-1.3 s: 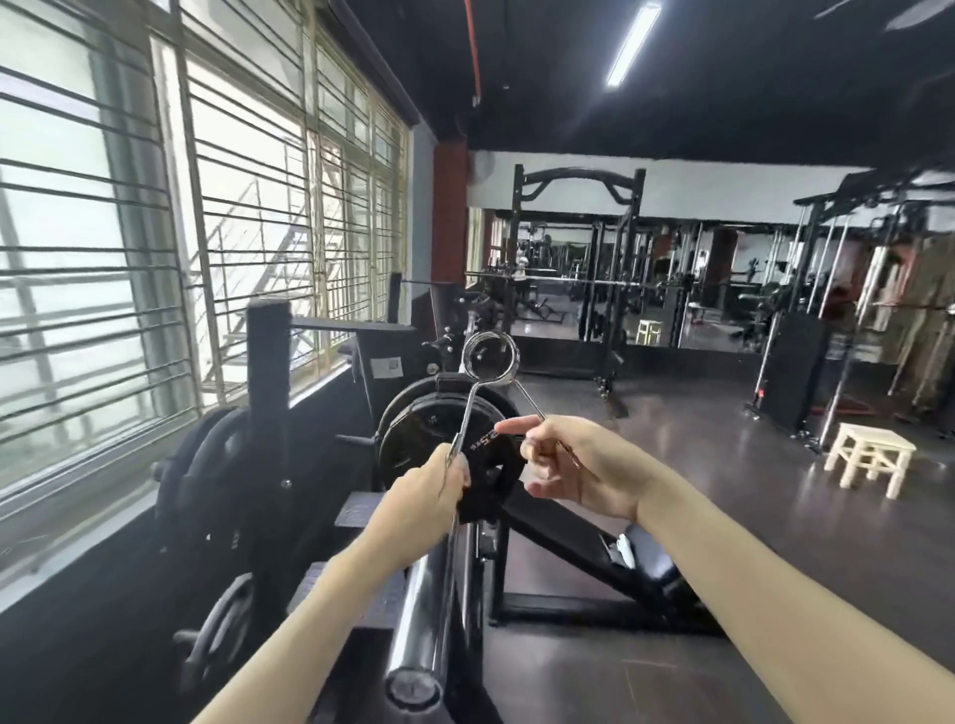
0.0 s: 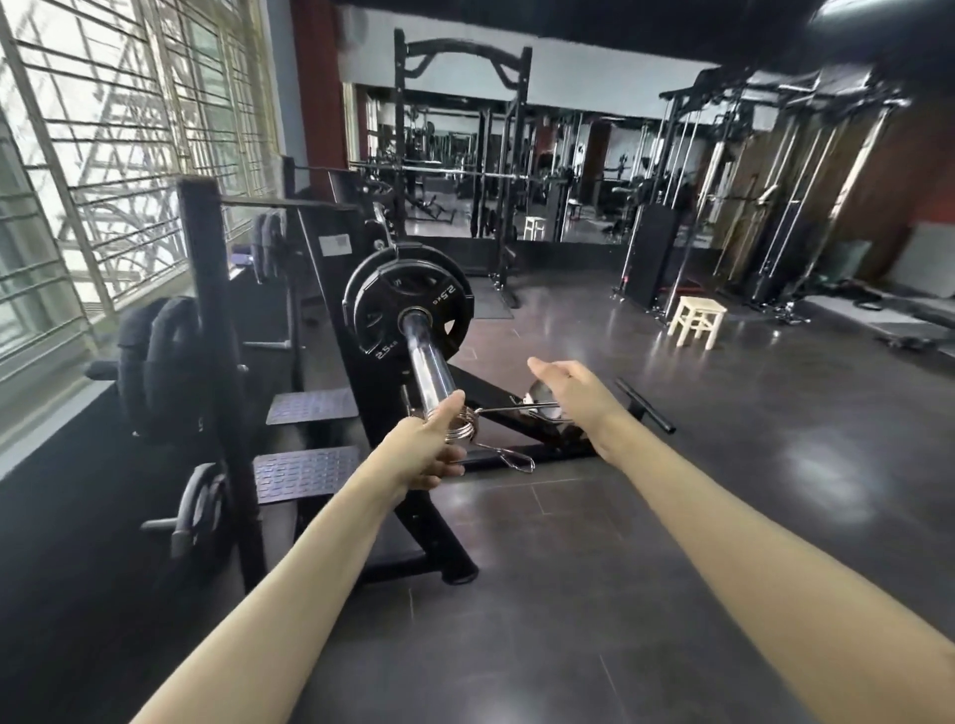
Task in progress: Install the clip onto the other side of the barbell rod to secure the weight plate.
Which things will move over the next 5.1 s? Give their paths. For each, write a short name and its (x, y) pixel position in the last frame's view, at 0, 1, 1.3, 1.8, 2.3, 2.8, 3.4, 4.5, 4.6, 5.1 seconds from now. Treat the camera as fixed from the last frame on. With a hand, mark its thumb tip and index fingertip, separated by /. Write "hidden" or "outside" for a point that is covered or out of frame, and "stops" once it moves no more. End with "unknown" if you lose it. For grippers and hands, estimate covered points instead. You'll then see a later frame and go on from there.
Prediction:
metal spring barbell clip: (485, 428) (498, 438) (501, 452) (495, 436) (484, 431) stops
left hand: (460, 387)/(462, 432) (460, 412)/(463, 467) (472, 421)/(470, 471) (469, 407)/(465, 451) (453, 411)/(461, 455) (453, 397)/(462, 442) stops
right hand: (526, 360)/(534, 369) (586, 386)/(545, 444) (578, 390)/(540, 443) (544, 396)/(537, 427) (525, 388)/(520, 410) (530, 380)/(521, 405) (528, 381)/(516, 405) (530, 379)/(520, 419) (529, 381)/(517, 415) (529, 378)/(527, 398)

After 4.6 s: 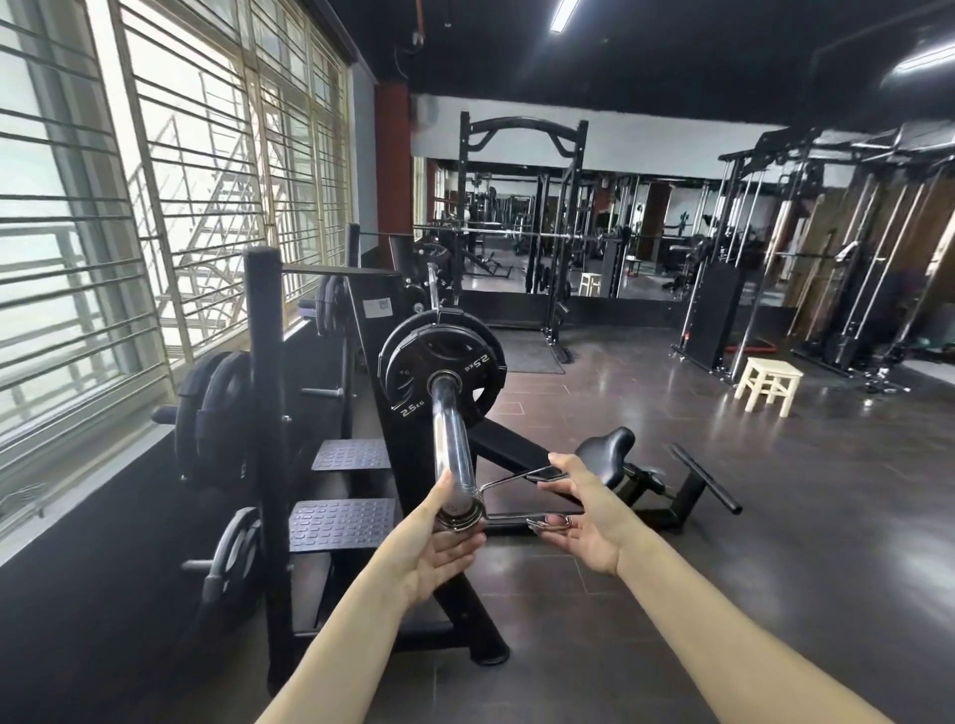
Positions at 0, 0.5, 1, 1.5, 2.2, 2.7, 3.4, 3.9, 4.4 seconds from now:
metal spring barbell clip: (492, 505) (491, 505) (489, 500) (481, 460) (476, 430) (482, 429) (476, 419) (472, 390) (470, 381)
left hand: (460, 477)/(474, 516) (457, 477)/(472, 515) (449, 474)/(472, 510) (451, 438)/(471, 476) (455, 407)/(466, 447) (455, 412)/(474, 454) (452, 415)/(474, 446) (450, 378)/(465, 410) (452, 366)/(463, 397)
right hand: (544, 460)/(533, 494) (545, 456)/(543, 477) (543, 453)/(541, 475) (528, 418)/(531, 442) (520, 403)/(530, 422) (522, 394)/(528, 446) (517, 388)/(518, 415) (506, 372)/(503, 405) (504, 362)/(494, 398)

